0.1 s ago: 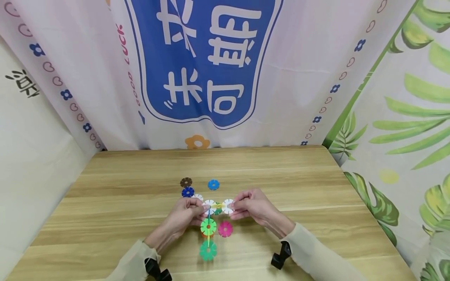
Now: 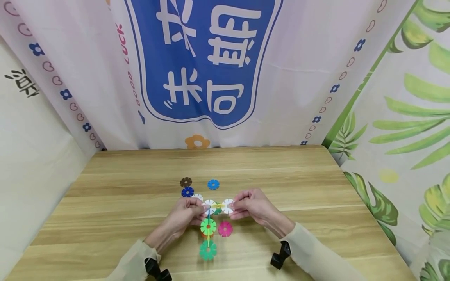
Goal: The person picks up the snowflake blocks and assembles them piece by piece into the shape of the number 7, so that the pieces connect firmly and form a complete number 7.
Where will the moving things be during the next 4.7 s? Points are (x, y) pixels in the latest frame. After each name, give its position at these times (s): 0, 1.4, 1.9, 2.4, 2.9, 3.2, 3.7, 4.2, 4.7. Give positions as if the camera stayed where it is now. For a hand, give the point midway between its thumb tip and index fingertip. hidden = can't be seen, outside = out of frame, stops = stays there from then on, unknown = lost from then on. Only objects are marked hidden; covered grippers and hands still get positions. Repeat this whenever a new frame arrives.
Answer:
multicolored snowflake block assembly: (209, 219) (198, 212) (199, 213) (199, 212) (199, 211) (200, 212) (201, 213) stops
white snowflake block: (228, 206) (215, 198) (216, 198) (216, 198) (217, 198) (218, 199) (220, 199) (220, 203) (219, 204)
pink snowflake block: (225, 229) (224, 229) (225, 230) (225, 226) (231, 202) (232, 198) (232, 199) (230, 202) (229, 202)
left hand: (201, 209) (191, 203) (191, 202) (191, 202) (192, 201) (193, 202) stops
right hand: (225, 205) (216, 231) (218, 231) (220, 225) (228, 202) (229, 199) (228, 200) (226, 203) (224, 205)

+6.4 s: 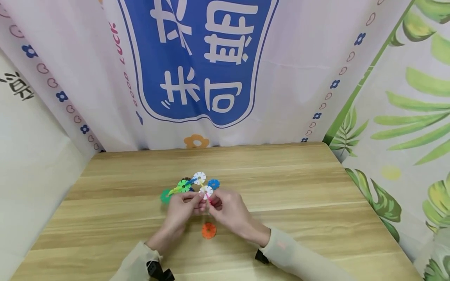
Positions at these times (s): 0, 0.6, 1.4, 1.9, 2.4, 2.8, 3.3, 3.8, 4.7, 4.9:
multicolored snowflake block assembly: (197, 180) (185, 177) (185, 173) (184, 170) (187, 172) (187, 174) stops
white snowflake block: (206, 192) (195, 189) (194, 186) (195, 182) (197, 183) (199, 185) (199, 187) stops
pink snowflake block: (208, 199) (197, 197) (197, 194) (199, 190) (201, 190) (203, 192) (203, 194) (202, 197) stops
green snowflake block: (215, 209) (215, 207) (219, 210) (217, 202) (211, 202) (210, 203) (209, 203) (207, 205) (204, 205) (203, 206)
left hand: (198, 195) (186, 191) (185, 188) (186, 184) (188, 186) (190, 188) (191, 190) (190, 193) (187, 192) (187, 190)
right hand: (203, 205) (208, 207) (213, 210) (213, 201) (207, 201) (206, 201) (206, 203) (204, 205) (201, 205) (200, 205)

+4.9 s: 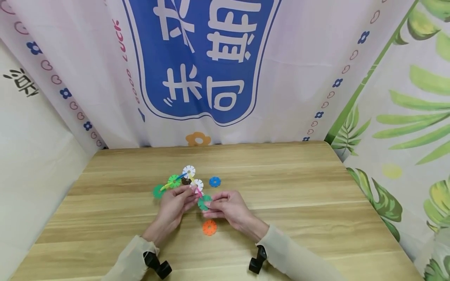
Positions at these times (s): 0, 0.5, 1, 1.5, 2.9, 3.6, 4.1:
multicolored snowflake block assembly: (186, 173) (185, 173) (175, 170) (175, 170) (181, 166) stops
white snowflake block: (197, 185) (197, 185) (184, 181) (186, 181) (193, 175) stops
pink snowflake block: (200, 194) (201, 193) (188, 188) (190, 188) (197, 180) stops
green snowflake block: (205, 203) (206, 202) (194, 197) (195, 196) (203, 188) (207, 187) (207, 187)
orange snowflake block: (210, 227) (210, 227) (209, 226) (210, 224) (221, 193) (216, 192) (215, 191)
left hand: (189, 187) (190, 189) (178, 183) (180, 182) (186, 175) stops
right hand: (201, 202) (201, 202) (199, 227) (201, 226) (211, 197) stops

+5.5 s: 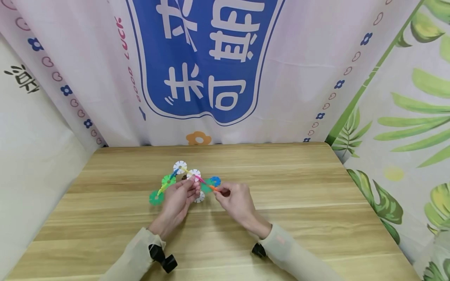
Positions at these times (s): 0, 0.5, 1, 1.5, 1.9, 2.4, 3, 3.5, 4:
white snowflake block: (194, 176) (192, 174) (182, 177) (185, 177) (187, 176) (187, 173) (188, 174) (190, 177) (192, 179)
pink snowflake block: (200, 180) (197, 179) (188, 182) (190, 181) (192, 181) (193, 178) (194, 179) (196, 182) (199, 183)
green snowflake block: (207, 186) (204, 185) (195, 187) (196, 188) (199, 187) (200, 185) (201, 184) (203, 187) (206, 189)
orange snowflake block: (214, 189) (208, 191) (199, 194) (201, 195) (203, 193) (205, 191) (207, 191) (209, 193) (211, 195)
light blue snowflake block: (215, 181) (215, 181) (215, 181) (214, 180) (217, 183) (220, 186) (219, 198) (217, 202) (218, 203)
left hand: (189, 178) (195, 186) (187, 188) (188, 188) (190, 187) (191, 185) (192, 186) (195, 189) (197, 191)
right hand: (209, 193) (202, 195) (210, 181) (208, 181) (211, 185) (215, 184) (215, 198) stops

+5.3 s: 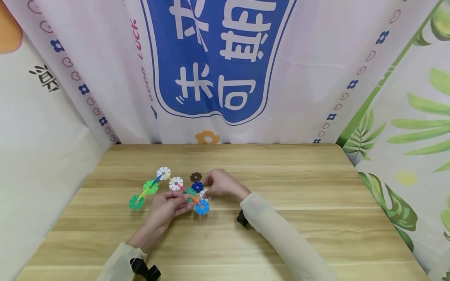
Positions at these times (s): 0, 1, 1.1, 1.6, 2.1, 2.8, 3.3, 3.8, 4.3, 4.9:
multicolored snowflake block assembly: (164, 175) (158, 173) (158, 173) (158, 174) (159, 176) (158, 179) (155, 182) (153, 184) (146, 180) (144, 183)
white snowflake block: (176, 183) (172, 178) (172, 178) (173, 178) (173, 179) (173, 181) (171, 184) (170, 185) (162, 184) (159, 186)
pink snowflake block: (182, 188) (179, 182) (179, 181) (180, 181) (181, 181) (182, 183) (179, 185) (179, 185) (170, 186) (168, 189)
green snowflake block: (191, 194) (188, 185) (188, 184) (190, 183) (190, 183) (191, 185) (188, 187) (189, 186) (180, 187) (177, 190)
orange snowflake block: (195, 200) (195, 190) (195, 189) (196, 186) (197, 186) (198, 187) (195, 188) (197, 188) (187, 191) (183, 194)
light blue snowflake block: (202, 207) (202, 195) (203, 194) (205, 190) (205, 189) (207, 190) (204, 192) (206, 190) (196, 195) (192, 198)
light gray snowflake block: (205, 194) (218, 197) (218, 197) (217, 192) (217, 193) (216, 191) (213, 192) (213, 189) (205, 198) (201, 199)
left hand: (182, 197) (179, 188) (179, 187) (181, 185) (181, 185) (184, 187) (182, 189) (183, 189) (175, 192) (171, 193)
right hand: (198, 192) (215, 195) (215, 196) (214, 195) (214, 197) (213, 197) (210, 197) (209, 195) (202, 185) (190, 187)

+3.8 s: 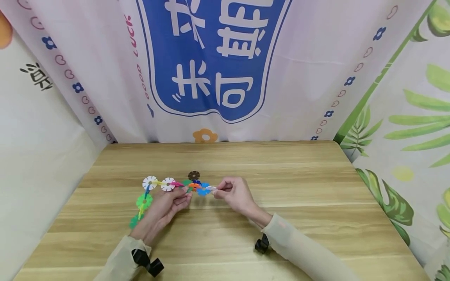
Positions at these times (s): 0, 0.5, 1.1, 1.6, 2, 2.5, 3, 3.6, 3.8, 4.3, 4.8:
multicolored snowflake block assembly: (150, 183) (143, 179) (141, 182) (142, 183) (141, 182) (140, 181) (142, 182) (146, 184) stops
white snowflake block: (168, 184) (159, 183) (157, 186) (158, 185) (158, 183) (158, 182) (160, 183) (164, 186) stops
pink snowflake block: (176, 184) (168, 185) (165, 188) (167, 187) (166, 184) (166, 182) (168, 183) (172, 187) stops
green snowflake block: (187, 185) (178, 186) (174, 189) (176, 188) (175, 186) (175, 184) (178, 184) (183, 187) stops
orange snowflake block: (195, 187) (185, 190) (181, 193) (183, 191) (183, 188) (183, 184) (186, 185) (191, 188) stops
light blue snowflake block: (204, 189) (194, 194) (191, 197) (192, 195) (191, 191) (192, 187) (195, 187) (200, 191) stops
light gray snowflake block: (212, 188) (203, 197) (200, 198) (201, 196) (201, 192) (202, 187) (205, 188) (209, 192) stops
dark blue snowflake block: (198, 183) (198, 183) (194, 184) (199, 183) (211, 192) (215, 189) (218, 190) (219, 194) (219, 195) (218, 194) (217, 191)
brown snowflake block: (194, 176) (194, 176) (192, 175) (191, 166) stops
left hand: (181, 188) (173, 191) (168, 192) (169, 191) (169, 188) (169, 185) (171, 185) (178, 189) stops
right hand: (208, 194) (200, 184) (188, 186) (194, 185) (204, 190) (211, 188) (215, 189) (216, 193) (216, 195) (215, 194) (214, 191)

